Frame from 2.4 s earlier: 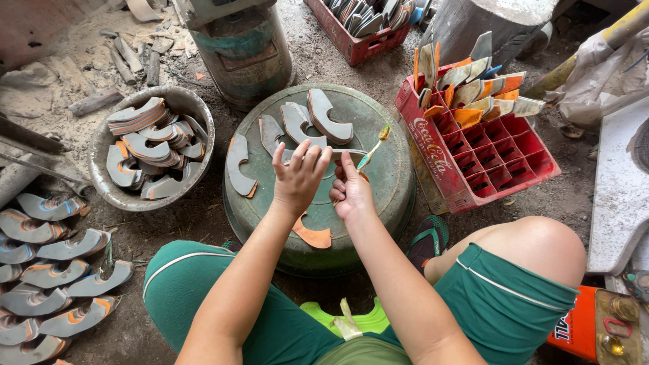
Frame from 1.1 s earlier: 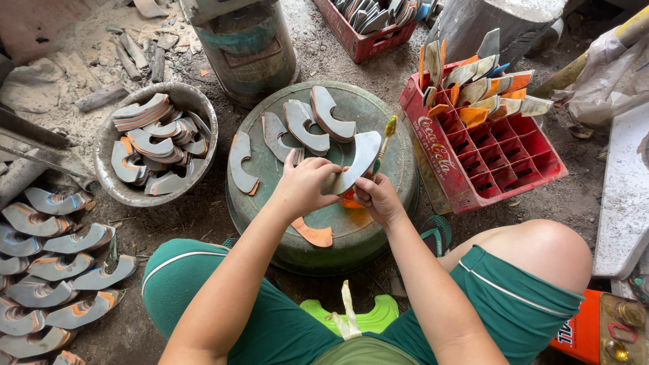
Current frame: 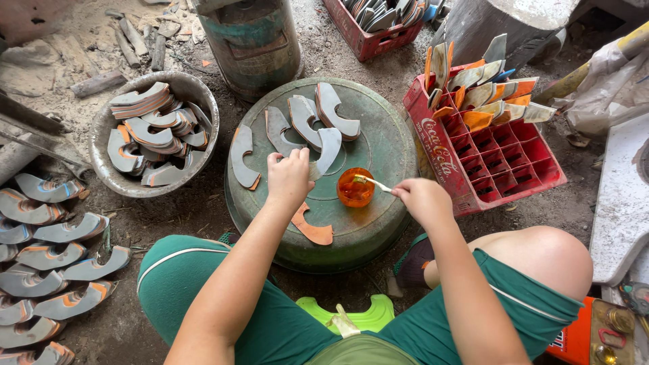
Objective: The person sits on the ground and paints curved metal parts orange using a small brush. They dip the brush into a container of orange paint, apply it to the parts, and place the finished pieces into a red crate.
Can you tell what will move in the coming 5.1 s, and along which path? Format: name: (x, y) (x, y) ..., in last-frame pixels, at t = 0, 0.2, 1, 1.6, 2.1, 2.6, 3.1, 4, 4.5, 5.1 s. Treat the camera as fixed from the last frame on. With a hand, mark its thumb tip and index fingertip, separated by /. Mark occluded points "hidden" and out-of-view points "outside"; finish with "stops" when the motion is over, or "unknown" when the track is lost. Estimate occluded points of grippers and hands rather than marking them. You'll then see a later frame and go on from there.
curved grey flat piece: (327, 157) (330, 159) (353, 160) (354, 161) (352, 164) (348, 162) (360, 166) (362, 172) (357, 169) (351, 163)
white and green toothbrush: (380, 186) (379, 195) (364, 196) (363, 191) (389, 174) (388, 184) (384, 179) (396, 162) (389, 166) (388, 167)
left hand: (310, 185)/(304, 155) (314, 186)/(308, 157) (329, 190)/(329, 169) (329, 189)/(331, 167) (326, 191)/(329, 166) (323, 190)/(326, 163) (326, 189)/(336, 163) (320, 196)/(333, 173) (319, 193)/(330, 169) (319, 190)/(327, 163)
right hand: (396, 192)/(397, 193) (393, 204)/(390, 206) (375, 209)/(378, 203) (379, 202)/(382, 199) (397, 190)/(401, 189) (400, 199)/(404, 197) (396, 194)/(399, 190) (407, 175)/(410, 172) (396, 182)/(400, 181) (397, 183)/(401, 182)

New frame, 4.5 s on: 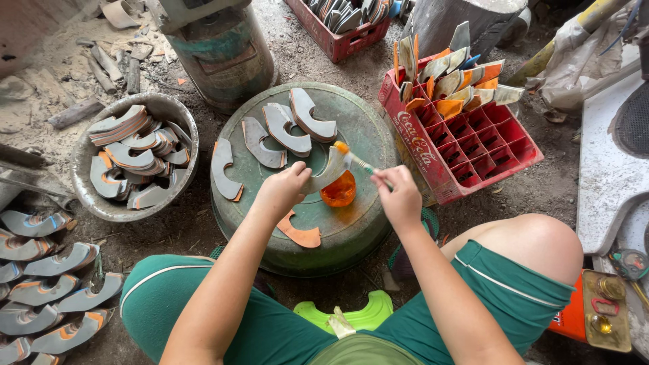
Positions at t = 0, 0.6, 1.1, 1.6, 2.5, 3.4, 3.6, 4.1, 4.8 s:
curved grey flat piece: (333, 171) (326, 166) (325, 162) (324, 160) (319, 166) (325, 170) (325, 164) (317, 158) (291, 150)
white and green toothbrush: (363, 164) (363, 166) (358, 162) (341, 179) (336, 185) (363, 148) (360, 152) (347, 169) (341, 185)
left hand: (298, 199)/(306, 174) (297, 196)/(301, 168) (299, 193)/(300, 164) (295, 193)/(297, 165) (296, 198)/(295, 174) (295, 199)/(303, 154) (296, 194)/(303, 167) (302, 190)/(300, 165) (286, 152)/(297, 153)
right hand: (372, 180)/(375, 178) (373, 181)/(377, 179) (368, 180)/(370, 178) (352, 194)/(355, 188) (350, 197)/(352, 192) (373, 164)/(377, 159) (367, 170)/(371, 163) (363, 179)/(364, 171) (354, 182)/(354, 182)

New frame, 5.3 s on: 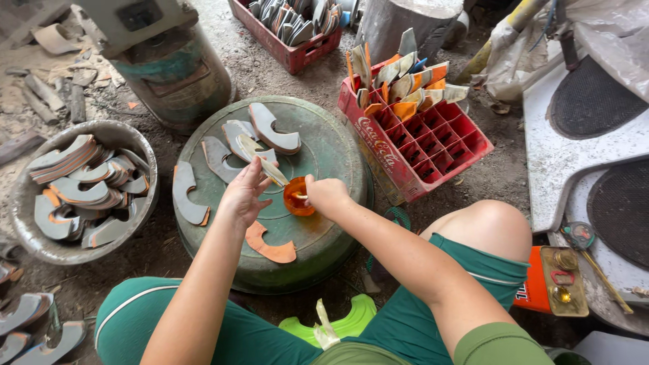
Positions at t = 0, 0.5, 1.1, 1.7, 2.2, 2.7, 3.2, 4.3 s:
curved grey flat piece: (264, 162) (328, 138) (401, 111) (405, 107) (407, 110) (409, 114) stops
white and green toothbrush: (303, 197) (325, 184) stops
left hand: (255, 159)/(265, 158) (327, 131)/(330, 137) (393, 107)/(396, 119) (410, 104)/(411, 112) (412, 106)/(412, 115) (408, 110)/(410, 124) (403, 109)/(408, 127) (405, 121)/(404, 131)
right hand: (305, 197)/(315, 185) (374, 138)/(374, 131) (420, 110)/(422, 106) (424, 121)/(432, 113) (424, 125)/(433, 120) (422, 121)/(431, 119) (422, 117)/(429, 117) (418, 109)/(423, 109)

